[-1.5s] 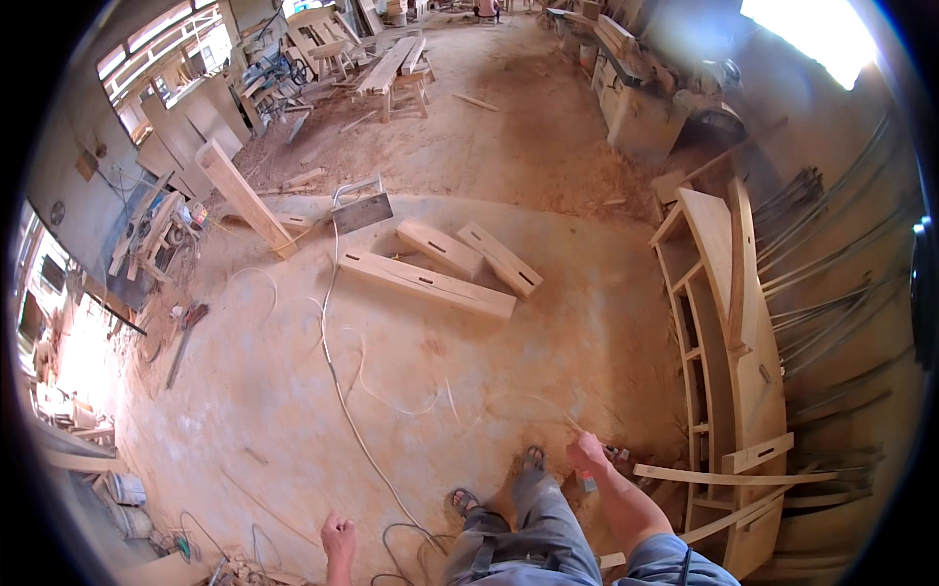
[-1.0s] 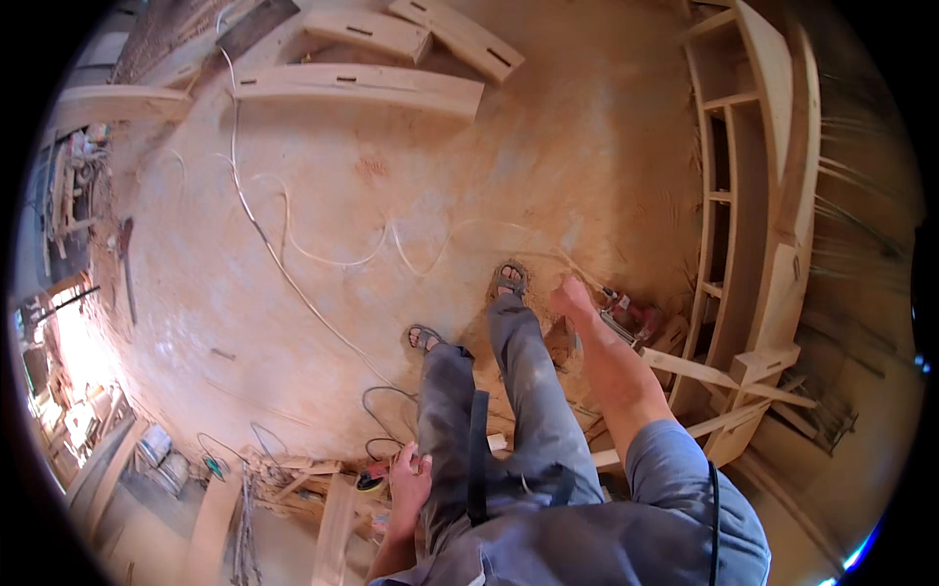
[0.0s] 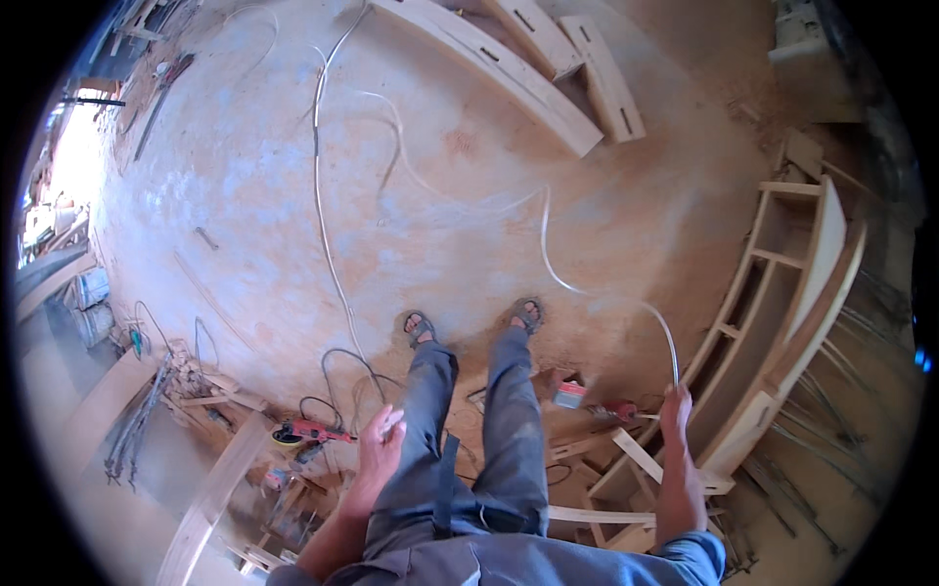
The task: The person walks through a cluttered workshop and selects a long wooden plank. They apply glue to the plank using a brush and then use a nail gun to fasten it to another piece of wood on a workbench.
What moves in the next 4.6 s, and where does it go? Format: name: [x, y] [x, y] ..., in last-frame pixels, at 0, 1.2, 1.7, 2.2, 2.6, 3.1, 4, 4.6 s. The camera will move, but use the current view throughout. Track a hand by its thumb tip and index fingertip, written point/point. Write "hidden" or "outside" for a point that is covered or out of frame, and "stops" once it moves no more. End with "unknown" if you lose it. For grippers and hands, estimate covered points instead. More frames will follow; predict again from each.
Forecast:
red pneumatic nail gun: [618, 413] [332, 366] [314, 399] [212, 460] [315, 483] [302, 547] [252, 567] [264, 576]
translucent air hose: [587, 292] [271, 456] [366, 534] [241, 571] stops
left hand: [403, 426]/[391, 406] [255, 503]/[267, 505] [326, 569]/[332, 568] [523, 572]/[522, 571] outside outside outside outside
right hand: [673, 388]/[670, 391] [370, 442]/[359, 456] [311, 424]/[300, 414] [248, 494]/[244, 492] [341, 512]/[339, 507] [332, 563]/[309, 549] [270, 575]/[268, 578] [281, 584]/[278, 581]

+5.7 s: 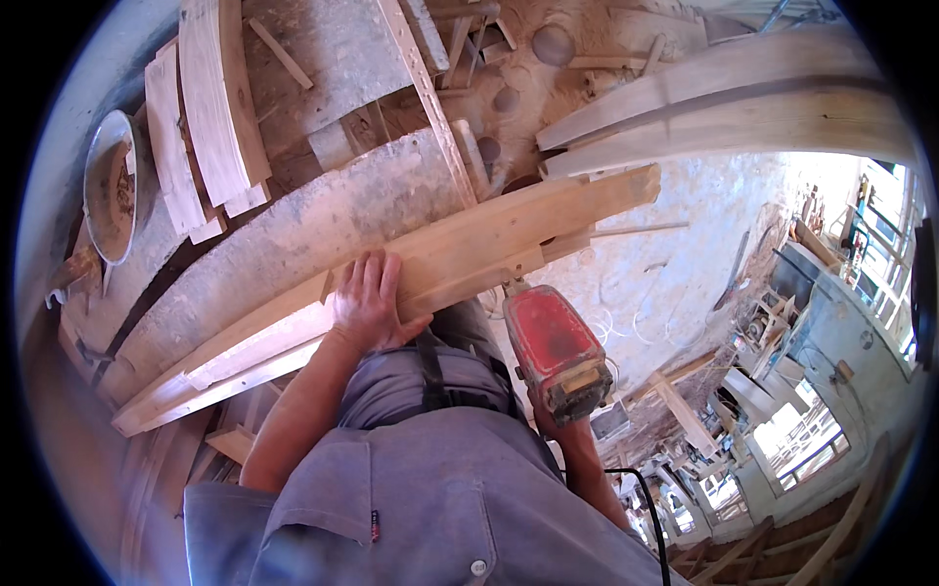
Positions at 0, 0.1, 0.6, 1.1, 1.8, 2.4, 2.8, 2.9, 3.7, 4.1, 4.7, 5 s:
red pneumatic nail gun: [552, 349] [552, 346] [572, 389] [565, 341] [608, 302] [668, 288] [651, 332] [647, 331] [630, 319] [650, 287] [593, 322] [593, 319]
translucent air hose: [624, 325] [624, 325] [624, 325] hidden hidden [480, 382] [507, 410] [506, 411] [474, 400] [541, 413] [539, 379] [541, 363]
left hand: [423, 316]/[395, 255] [422, 316]/[394, 254] [423, 315]/[394, 252] [423, 313]/[395, 250] [424, 312]/[395, 249] [423, 296]/[396, 236] [408, 332]/[399, 291] [427, 353]/[412, 308] [475, 362]/[452, 319] [435, 329]/[419, 282] [443, 298]/[419, 242] [441, 303]/[421, 247]
right hand: [530, 388]/[529, 373] [530, 389]/[527, 374] [538, 406]/[543, 402] [533, 379]/[542, 363] [579, 345]/[579, 313] [627, 331]/[631, 257] [611, 380]/[609, 302] [609, 375]/[607, 303] [602, 364]/[599, 290] [611, 326]/[617, 289] [568, 360]/[573, 370] [573, 362]/[578, 358]

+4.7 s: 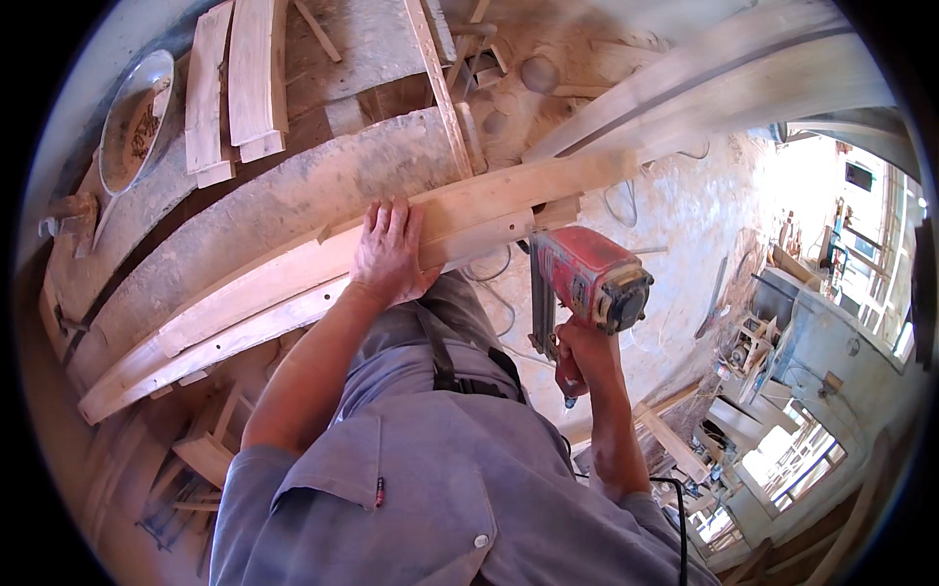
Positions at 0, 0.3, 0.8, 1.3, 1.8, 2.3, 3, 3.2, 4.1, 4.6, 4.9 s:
red pneumatic nail gun: [584, 286] [584, 289] [596, 308] [578, 300] [599, 303] [583, 270] [642, 173] [640, 183] [646, 220] [656, 251] [686, 306]
translucent air hose: [531, 360] [531, 344] hidden hidden hidden hidden [490, 381] [485, 391] [400, 449] [400, 496] [422, 513]
left hand: [436, 266]/[418, 203] [434, 270]/[419, 208] [433, 274]/[420, 209] [432, 276]/[419, 212] [432, 271]/[419, 210] [431, 270]/[417, 210] [479, 292]/[488, 254] [452, 285]/[452, 269] [457, 148]/[446, 156] [377, 173]/[419, 216] [365, 194]/[406, 256]
right hand: [562, 327]/[567, 337] [566, 334]/[571, 331] [571, 349]/[576, 362] [557, 339]/[563, 343] [567, 347]/[574, 363] [551, 314]/[560, 329] [632, 231]/[602, 160] [621, 231]/[600, 161] [606, 333]/[593, 201] [627, 379]/[589, 211] [677, 380]/[638, 252]

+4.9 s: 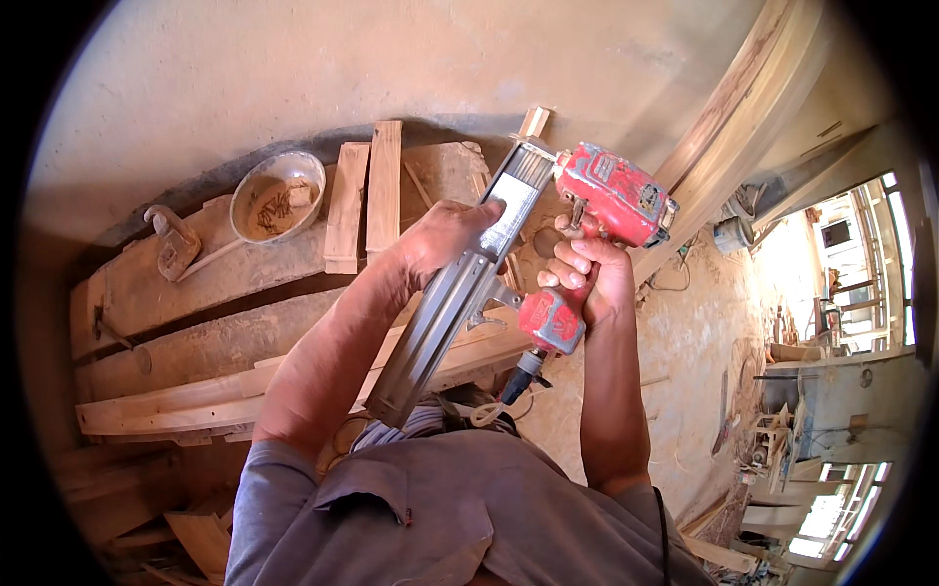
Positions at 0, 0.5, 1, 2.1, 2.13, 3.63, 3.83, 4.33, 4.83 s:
red pneumatic nail gun: [575, 227] [569, 236] [564, 228] [544, 246] [543, 246] [465, 274] [479, 275] [492, 282] [495, 294]
translucent air hose: [487, 415] [483, 423] [472, 410] [442, 415] [441, 415] [435, 438] [412, 445] [446, 410] [539, 376]
left hand: [495, 209]/[497, 240] [493, 217]/[495, 248] [496, 226]/[470, 259] [473, 235]/[456, 264] [473, 235]/[458, 264] [400, 269]/[409, 282] [392, 286]/[387, 278] [450, 333]/[439, 318] [441, 319]/[439, 309]
right hand: [579, 240]/[556, 216] [575, 248]/[555, 227] [569, 270]/[543, 232] [543, 275]/[527, 252] [542, 276]/[527, 253] [480, 270]/[470, 272] [484, 273]/[482, 275] [496, 280]/[495, 281] [499, 291]/[492, 297]

